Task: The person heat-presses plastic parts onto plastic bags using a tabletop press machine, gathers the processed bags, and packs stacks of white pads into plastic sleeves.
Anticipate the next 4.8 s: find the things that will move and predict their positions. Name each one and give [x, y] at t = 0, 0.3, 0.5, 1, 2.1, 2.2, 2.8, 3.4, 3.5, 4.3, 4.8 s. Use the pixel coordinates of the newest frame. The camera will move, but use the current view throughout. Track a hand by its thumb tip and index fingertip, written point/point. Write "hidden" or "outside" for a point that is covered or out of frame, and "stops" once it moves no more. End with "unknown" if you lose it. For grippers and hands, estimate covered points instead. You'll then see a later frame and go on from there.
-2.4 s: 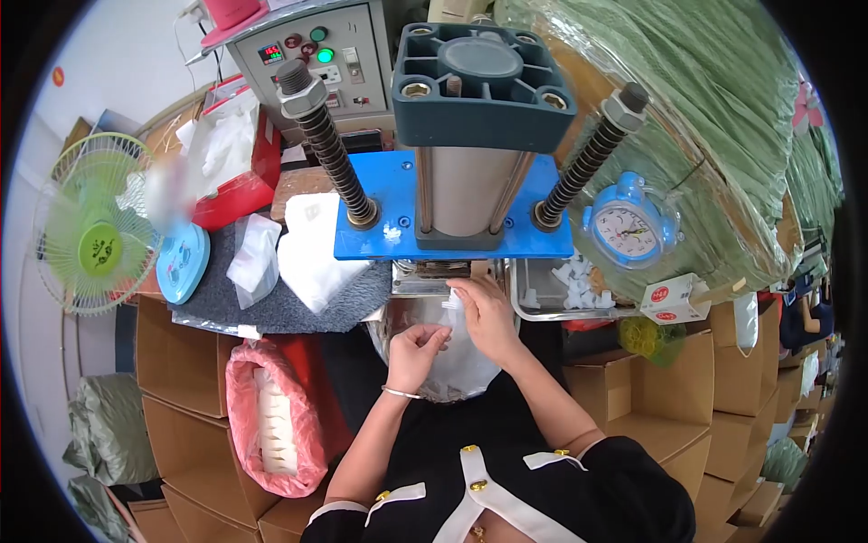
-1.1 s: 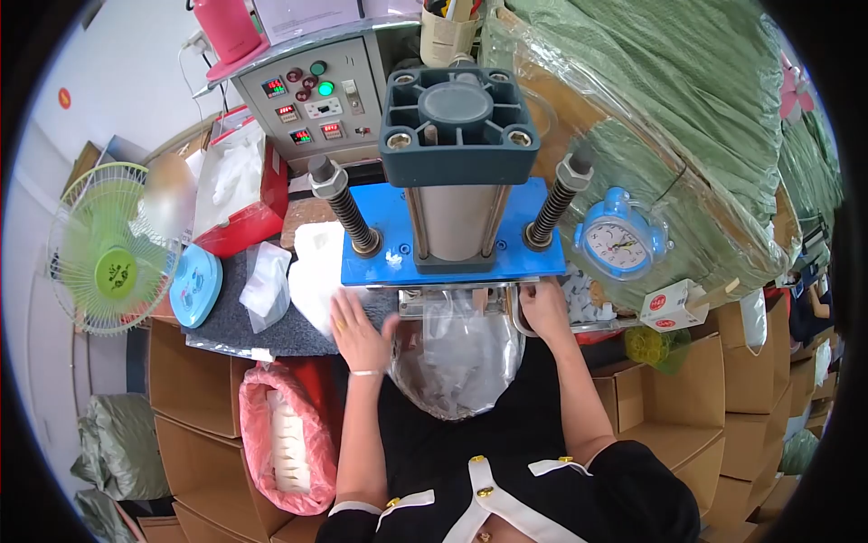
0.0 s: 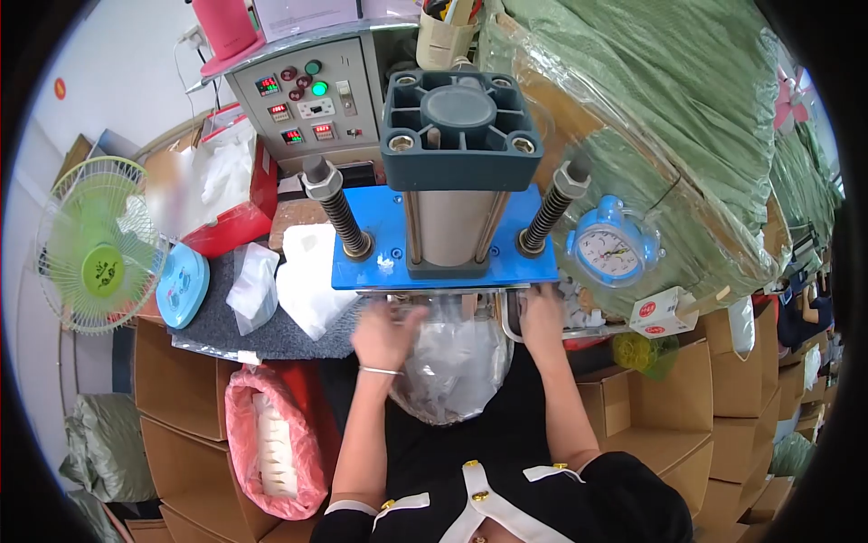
clear plastic bag: hidden [365, 328] [374, 328] [330, 324] [445, 329] [451, 329] [439, 313] hidden hidden hidden hidden
clear plastic bag: hidden hidden hidden hidden [339, 326] [339, 326] [438, 347] [445, 325] [444, 324] hidden hidden
clear plastic bag: hidden hidden hidden hidden hidden hidden hidden hidden hidden [445, 348] [451, 329]
white plastic spout: hidden hidden [511, 304] [459, 312] [436, 297] hidden hidden hidden hidden hidden hidden
left hand: [416, 311]/[390, 304] [390, 351]/[373, 332] [367, 340]/[365, 342] [336, 337]/[334, 328] [439, 316]/[439, 320] [441, 316]/[440, 319] [411, 353]/[400, 360] [438, 310]/[439, 319] [430, 321]/[414, 322] [442, 349]/[440, 351] [440, 316]/[440, 323]
right hand: [530, 300]/[531, 293] [520, 290]/[519, 284] [512, 301]/[511, 293] [462, 319]/[461, 307] [532, 297]/[539, 287] [550, 298]/[554, 290] [484, 323]/[476, 310] [526, 299]/[530, 291] [515, 299]/[518, 291] [447, 310]/[441, 302] [518, 287]/[516, 278]

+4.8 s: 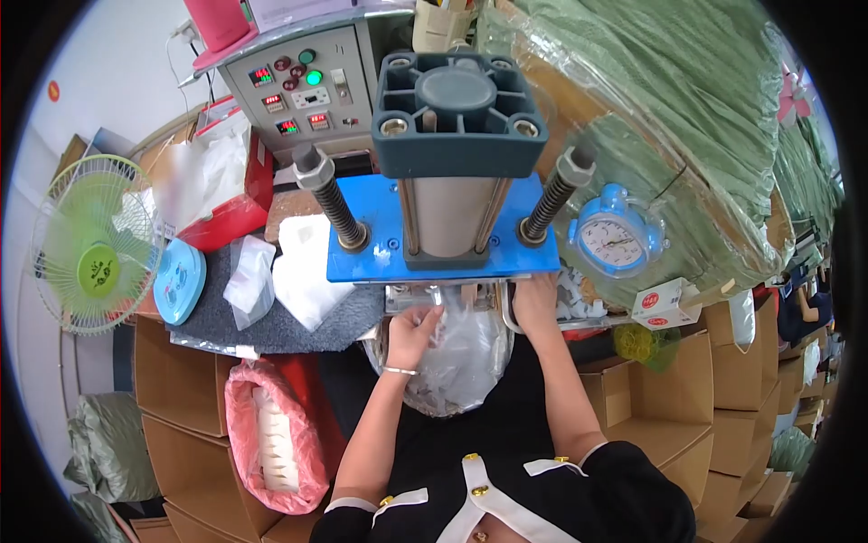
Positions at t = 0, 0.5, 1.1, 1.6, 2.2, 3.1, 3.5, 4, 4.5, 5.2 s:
clear plastic bag: hidden [350, 314] [448, 337] [438, 306] [438, 306] hidden hidden hidden hidden hidden
clear plastic bag: hidden hidden hidden [343, 305] [447, 337] [438, 315] hidden hidden hidden hidden
clear plastic bag: hidden hidden hidden hidden hidden hidden hidden hidden [351, 326] [447, 348]
white plastic spout: hidden [509, 293] [452, 304] hidden hidden hidden hidden hidden hidden hidden
white plastic spout: hidden hidden hidden hidden hidden hidden [462, 318] [436, 288] hidden hidden
left hand: [439, 308]/[440, 314] [368, 338]/[362, 340] [448, 335]/[447, 338] [379, 308]/[351, 289] [436, 347]/[426, 349] [379, 312]/[341, 292] [421, 346]/[409, 346] [431, 308]/[433, 324] [370, 335]/[365, 329] [441, 341]/[442, 345]
right hand: [518, 277]/[516, 267] [510, 300]/[511, 290] [458, 310]/[460, 296] [518, 294]/[519, 276] [469, 305]/[467, 293] [523, 279]/[525, 266] [475, 317]/[469, 312] [513, 276]/[514, 254] [522, 276]/[527, 266] [449, 311]/[448, 302]

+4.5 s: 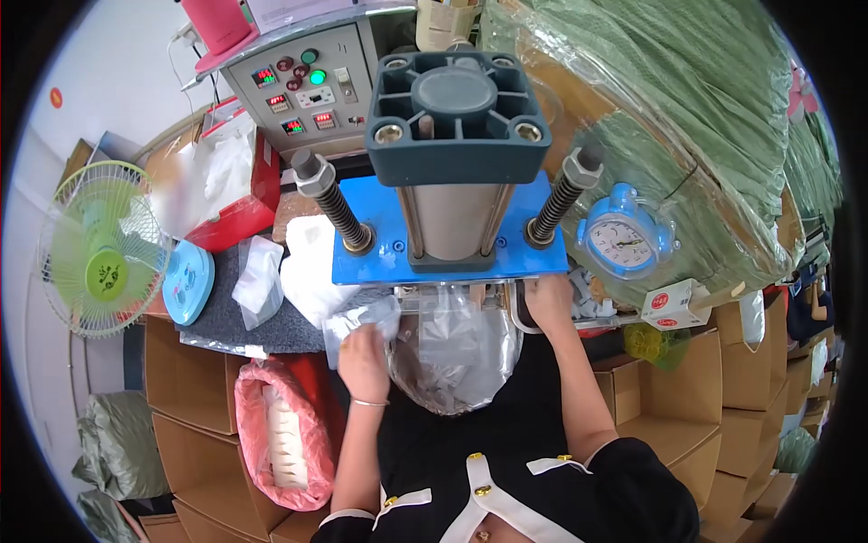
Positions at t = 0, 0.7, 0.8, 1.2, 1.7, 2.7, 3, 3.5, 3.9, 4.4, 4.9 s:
clear plastic bag: [359, 326] [455, 348] [459, 332] [448, 313] hidden hidden hidden hidden hidden hidden hidden
clear plastic bag: hidden hidden hidden hidden [447, 333] [459, 319] [449, 315] hidden hidden hidden hidden
clear plastic bag: hidden hidden hidden hidden hidden hidden [370, 319] [452, 339] [459, 342] [461, 346] [457, 337]
white plastic spout: hidden [454, 319] [458, 300] hidden hidden hidden hidden hidden hidden hidden hidden
left hand: [378, 335]/[373, 329] [449, 341]/[451, 345] [447, 330]/[447, 337] [383, 291]/[347, 282] [428, 349]/[417, 347] [438, 314]/[416, 313] [401, 339]/[382, 317] [449, 348]/[442, 353] [450, 344]/[448, 346] [457, 346]/[456, 349] [455, 339]/[456, 340]
right hand: [531, 275]/[536, 265] [457, 311]/[456, 302] [476, 299]/[479, 287] [529, 290]/[530, 270] [476, 323]/[466, 313] [528, 280]/[528, 262] [528, 276]/[529, 265] [470, 312]/[464, 296] [473, 303]/[469, 292] [463, 316]/[459, 304] [468, 308]/[470, 288]

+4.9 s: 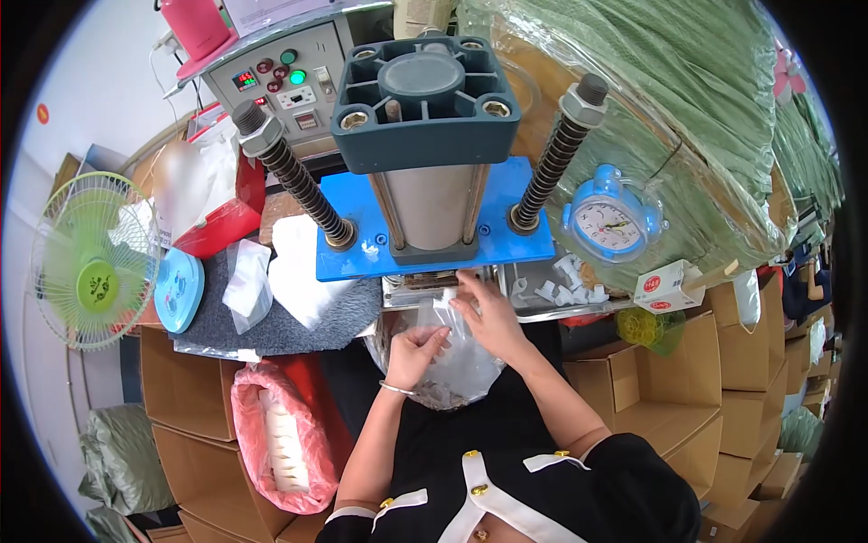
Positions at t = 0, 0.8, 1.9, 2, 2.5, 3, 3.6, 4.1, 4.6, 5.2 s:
clear plastic bag: [448, 330] [435, 308] hidden hidden hidden hidden hidden hidden hidden hidden
clear plastic bag: hidden [350, 321] [445, 311] [437, 309] hidden hidden hidden hidden hidden hidden
clear plastic bag: hidden hidden hidden hidden [438, 324] [440, 313] [434, 306] hidden hidden hidden
clear plastic bag: hidden hidden hidden hidden hidden hidden [360, 323] [440, 333] [447, 336] [437, 304]
white plastic spout: hidden hidden hidden hidden [467, 306] [432, 281] hidden hidden hidden hidden
left hand: [445, 332]/[447, 333] [366, 334]/[359, 326] [418, 299]/[399, 300] [373, 290]/[338, 278] [413, 343]/[401, 341] [432, 309]/[436, 316] [377, 334]/[367, 325] [443, 336]/[441, 337] [445, 335]/[447, 337] [383, 314]/[346, 293]
right hand: [456, 299]/[458, 280] [529, 273]/[525, 268] [534, 294]/[534, 289] [521, 286]/[519, 281] [476, 302]/[468, 293] [489, 279]/[491, 268] [520, 268]/[530, 259] [447, 305]/[441, 304] [455, 304]/[453, 293] [519, 266]/[523, 259]

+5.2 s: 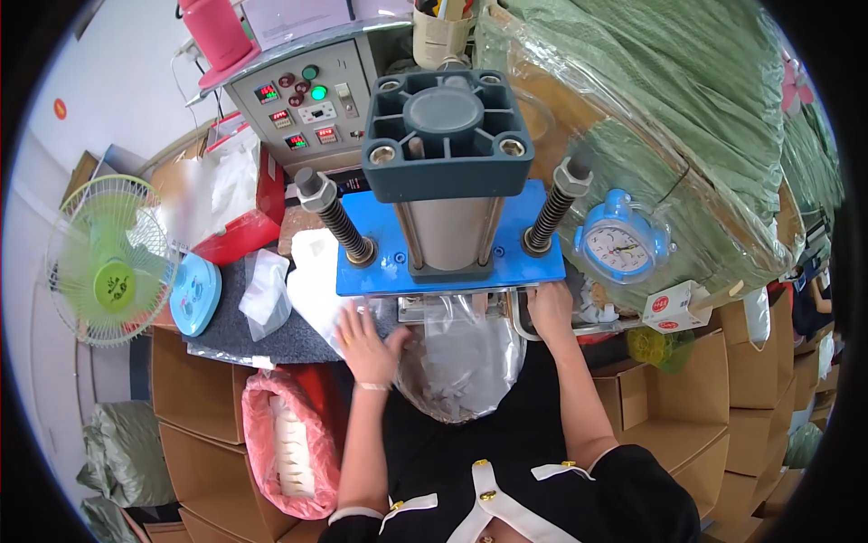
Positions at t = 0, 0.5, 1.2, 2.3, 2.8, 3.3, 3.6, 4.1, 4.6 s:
clear plastic bag: [355, 318] [458, 343] [449, 323] hidden hidden hidden hidden hidden hidden
clear plastic bag: hidden hidden hidden hidden [369, 326] [459, 348] [456, 325] [449, 322] hidden
clear plastic bag: hidden hidden hidden hidden hidden hidden hidden [372, 329] [450, 350]
white plastic spout: hidden hidden hidden hidden hidden [455, 315] [446, 297] hidden hidden
left hand: [398, 328]/[362, 307] [441, 355]/[433, 355] [395, 303]/[360, 291] [453, 318]/[445, 327] [382, 337]/[378, 334] [452, 344]/[451, 347] [443, 311]/[446, 323] [400, 353]/[382, 333] [449, 349]/[449, 353]
right hand: [532, 285]/[535, 278] [472, 318]/[467, 301] [528, 313]/[529, 300] [529, 268]/[529, 251] [531, 278]/[532, 267] [459, 312]/[453, 298] [519, 293]/[523, 281] [532, 294]/[536, 281] [454, 320]/[447, 304]

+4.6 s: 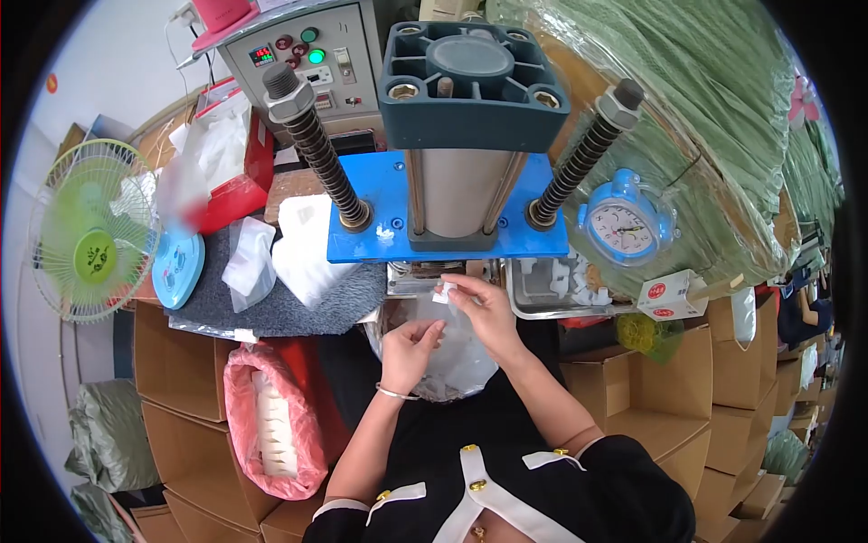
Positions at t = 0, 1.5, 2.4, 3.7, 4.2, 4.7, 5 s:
clear plastic bag: hidden [455, 326] [445, 296] hidden hidden hidden hidden
clear plastic bag: hidden hidden [358, 291] [441, 300] hidden hidden hidden
clear plastic bag: hidden hidden hidden hidden [444, 317] [451, 302] [442, 297]
left hand: [441, 324]/[440, 329] [456, 328]/[456, 328] [396, 321]/[370, 301] [381, 298]/[349, 278] [443, 332]/[435, 334] [446, 287]/[437, 303] [380, 293]/[343, 271]
right hand: [448, 294]/[440, 278] [454, 293]/[453, 284] [534, 259]/[537, 250] [524, 266]/[522, 255] [446, 296]/[449, 282] [528, 259]/[526, 239] [525, 265]/[523, 248]

